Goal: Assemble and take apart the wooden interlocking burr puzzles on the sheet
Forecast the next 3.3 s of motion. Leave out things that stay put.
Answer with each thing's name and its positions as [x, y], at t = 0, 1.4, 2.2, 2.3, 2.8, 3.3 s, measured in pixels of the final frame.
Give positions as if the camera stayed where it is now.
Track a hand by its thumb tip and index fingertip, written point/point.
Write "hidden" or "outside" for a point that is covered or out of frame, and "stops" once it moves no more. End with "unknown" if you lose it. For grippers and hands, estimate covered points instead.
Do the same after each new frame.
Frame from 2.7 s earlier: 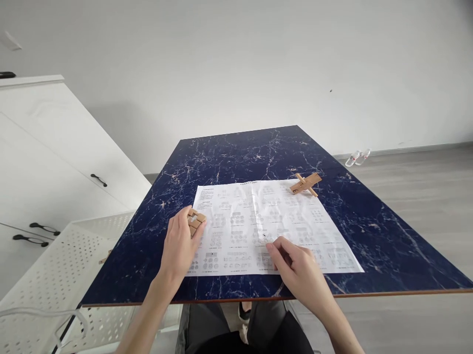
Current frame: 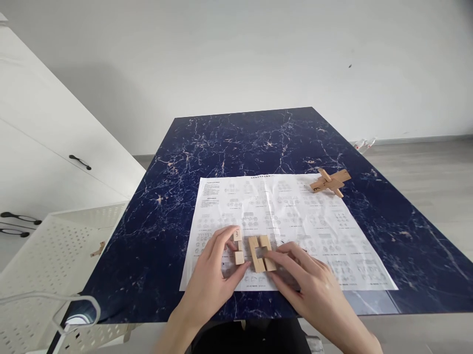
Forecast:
notched wooden puzzle piece: [238, 247] [213, 245] [229, 269] [239, 265] [254, 274] [266, 252]
notched wooden puzzle piece marked 3: [256, 254] [241, 250] [280, 249] [283, 248] [273, 257] [266, 260]
notched wooden puzzle piece: [268, 252] [255, 248] [255, 262] [255, 262] hidden hidden
left hand: [245, 261]/[240, 228] [212, 254]/[226, 250] [236, 252]/[250, 250] [247, 255]/[256, 248] [270, 263]/[278, 254] [276, 270]/[283, 260]
right hand: [273, 270]/[264, 257] [241, 263]/[238, 257] [294, 252]/[282, 256] [297, 251]/[286, 257] [289, 258]/[276, 256] [280, 260]/[277, 255]

